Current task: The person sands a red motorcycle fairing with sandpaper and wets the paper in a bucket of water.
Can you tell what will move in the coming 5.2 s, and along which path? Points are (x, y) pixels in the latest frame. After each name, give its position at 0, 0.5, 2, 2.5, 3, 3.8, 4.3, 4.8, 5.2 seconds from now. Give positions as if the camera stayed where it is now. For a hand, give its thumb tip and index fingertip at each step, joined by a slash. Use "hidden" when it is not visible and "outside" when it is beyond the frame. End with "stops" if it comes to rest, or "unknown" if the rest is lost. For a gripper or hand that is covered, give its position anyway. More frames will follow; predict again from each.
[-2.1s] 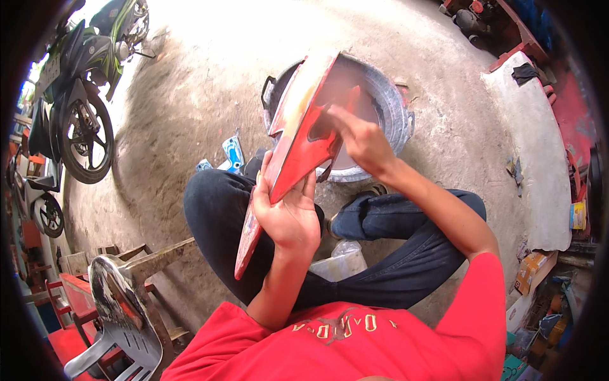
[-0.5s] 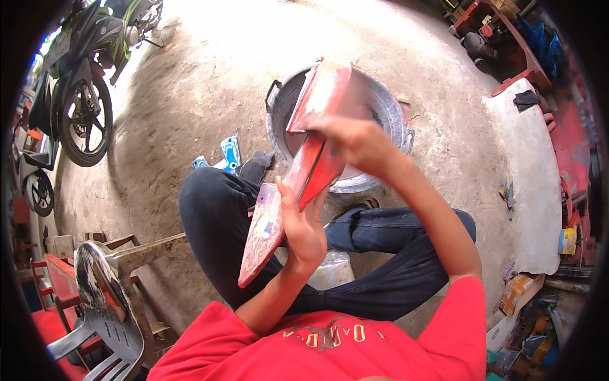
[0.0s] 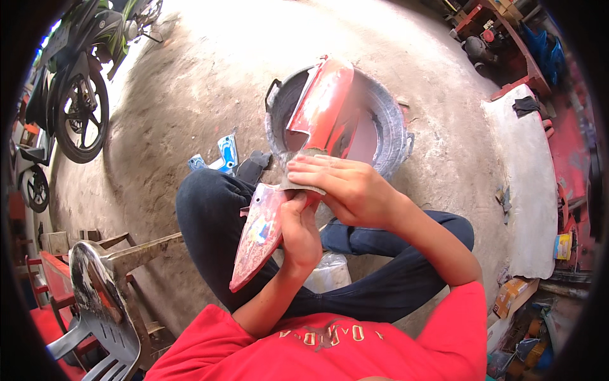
red motorcycle fairing: (304, 164) (309, 165) (304, 176) (301, 179) (316, 181) (323, 178) (318, 172) (332, 151) (336, 140)
gray sandpaper piece: (304, 171) (330, 109) (307, 153) (308, 148) (331, 127) (286, 209) (287, 198) (303, 202) (308, 181)
left hand: (294, 195)/(313, 171) (300, 197)/(311, 173) (281, 191)/(283, 164) (264, 209)/(281, 162) (346, 208)/(340, 171) (343, 201)/(326, 163) (348, 192)/(323, 155) (362, 151)/(343, 126) (359, 139)/(344, 123)
right hand: (331, 169)/(303, 160) (335, 142)/(318, 127) (332, 159)/(317, 144) (333, 176)/(312, 159) (352, 147)/(332, 127) (310, 248)/(287, 226) (324, 216)/(301, 191) (329, 208)/(304, 186) (332, 195)/(307, 174)

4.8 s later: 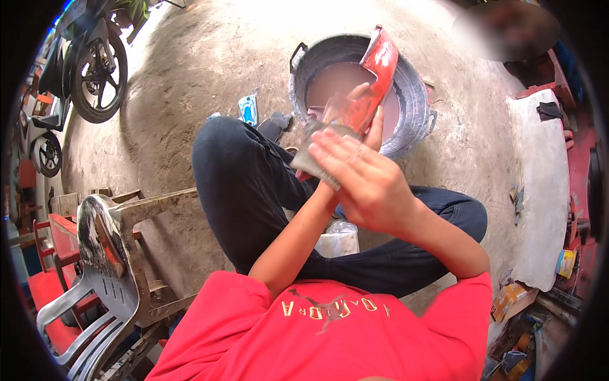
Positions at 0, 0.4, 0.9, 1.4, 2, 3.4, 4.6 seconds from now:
red motorcycle fairing: (354, 112) (359, 103) (359, 108) (356, 107) (358, 106) (359, 106) (329, 110)
gray sandpaper piece: (322, 154) (328, 137) (321, 137) (331, 114) (331, 120) (357, 88) (390, 75)
left hand: (385, 115)/(367, 89) (382, 105)/(368, 87) (380, 111)/(367, 90) (375, 115)/(365, 92) (375, 114)/(366, 91) (381, 124)/(374, 101) (316, 114)/(314, 97)
right hand: (347, 164)/(324, 138) (351, 153)/(328, 129) (343, 161)/(326, 136) (348, 147)/(337, 121) (341, 160)/(325, 134) (364, 103)/(363, 94) (397, 71)/(386, 78)

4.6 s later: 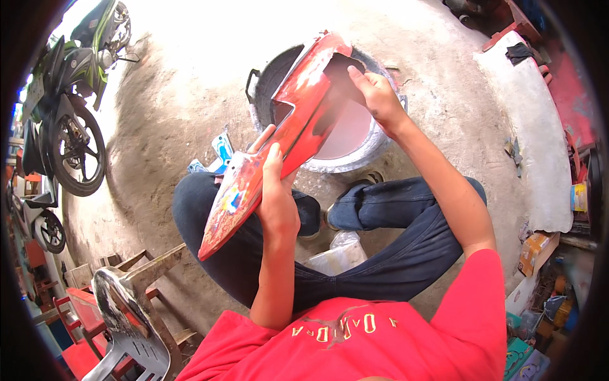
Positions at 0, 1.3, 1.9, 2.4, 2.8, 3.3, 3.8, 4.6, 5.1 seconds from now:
red motorcycle fairing: (288, 138) (280, 137) (285, 142) (281, 144) (280, 145) (276, 147) (274, 148) (286, 148) (285, 147)
gray sandpaper piece: (344, 78) (332, 140) (372, 82) (317, 59) (305, 84) (279, 101) (277, 108) (294, 73) (304, 80)
left hand: (275, 148)/(271, 129) (263, 153)/(260, 133) (262, 156)/(258, 135) (264, 162)/(259, 138) (262, 161)/(257, 140) (260, 162)/(254, 140) (260, 164)/(255, 142) (274, 164)/(264, 142) (269, 162)/(262, 142)
right hand: (350, 72)/(343, 82) (334, 147)/(335, 141) (371, 67)/(368, 78) (325, 71)/(315, 62) (320, 111)/(293, 93) (302, 116)/(288, 97) (286, 142)/(281, 98) (302, 90)/(306, 81) (296, 107)/(295, 94)

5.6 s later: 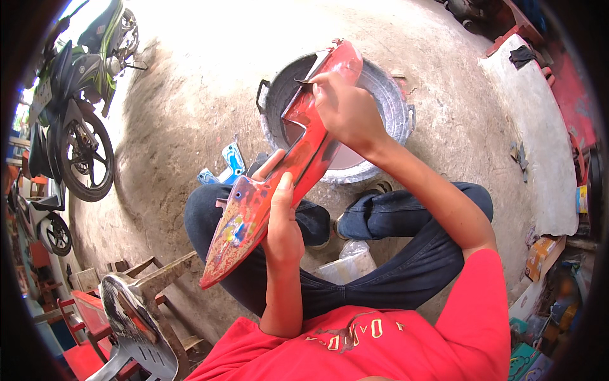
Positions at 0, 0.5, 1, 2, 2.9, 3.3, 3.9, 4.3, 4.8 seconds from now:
red motorcycle fairing: (298, 160) (298, 160) (293, 159) (291, 160) (288, 162) (287, 162) (286, 161) (282, 166) (289, 158)
gray sandpaper piece: (305, 83) (319, 78) (318, 99) (304, 111) (324, 92) (296, 132) (303, 118) (294, 148) (325, 95)
right hand: (315, 97)/(318, 87) (327, 93)/(320, 80) (325, 124)/(305, 106) (321, 124)/(304, 109) (326, 113)/(311, 95) (316, 143)/(295, 126) (321, 135)/(302, 118) (311, 155)/(286, 139) (328, 121)/(310, 101)

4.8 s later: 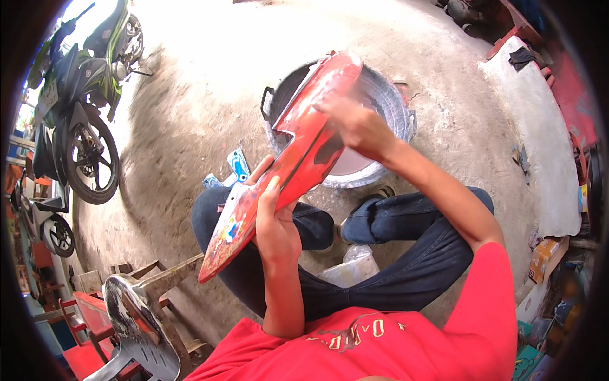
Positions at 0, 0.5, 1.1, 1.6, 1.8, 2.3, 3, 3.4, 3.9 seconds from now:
gray sandpaper piece: (325, 103) (308, 130) (305, 144) (302, 133) (323, 102) (296, 149) (308, 132) (340, 95) (299, 142)
left hand: (270, 185)/(266, 161) (271, 186)/(266, 162) (271, 186)/(265, 162) (267, 188)/(261, 163) (269, 186)/(265, 161) (266, 187)/(263, 161) (266, 187)/(262, 162) (260, 184)/(261, 162) (253, 187)/(258, 165)
right hand: (328, 128)/(311, 109) (322, 148)/(301, 133) (316, 152)/(294, 134) (319, 144)/(297, 129) (328, 130)/(314, 111) (312, 164)/(291, 148) (321, 152)/(303, 136) (339, 119)/(323, 102) (317, 151)/(300, 133)

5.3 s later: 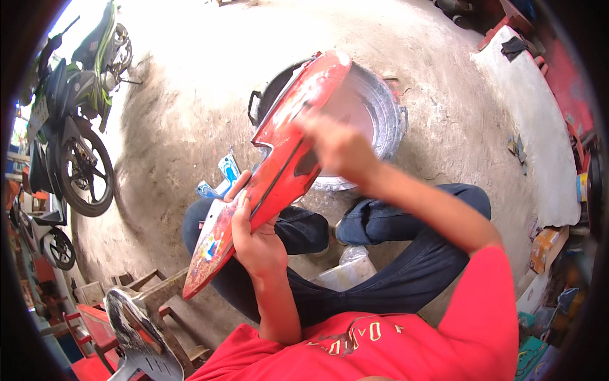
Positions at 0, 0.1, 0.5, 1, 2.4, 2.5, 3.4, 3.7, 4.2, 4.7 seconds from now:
red motorcycle fairing: (270, 175) (270, 176) (271, 175) (276, 175) (281, 180) stops
gray sandpaper piece: (304, 120) (279, 174) (278, 167) (317, 101) (315, 112) (298, 128) (305, 109) (296, 121) (318, 92) (292, 134)
left hand: (239, 197)/(243, 172) (240, 200)/(244, 176) (240, 199)/(249, 174) (222, 198)/(250, 169) (220, 213)/(249, 170) (220, 213)/(248, 172) (255, 202)/(257, 169) (250, 205)/(255, 172) stops
right hand: (323, 131)/(304, 114) (306, 163)/(280, 147) (302, 170)/(280, 155) (318, 129)/(302, 112) (317, 143)/(300, 126) (314, 152)/(296, 134) (316, 134)/(301, 121) (314, 136)/(297, 120) (328, 116)/(313, 101) (311, 150)/(293, 133)

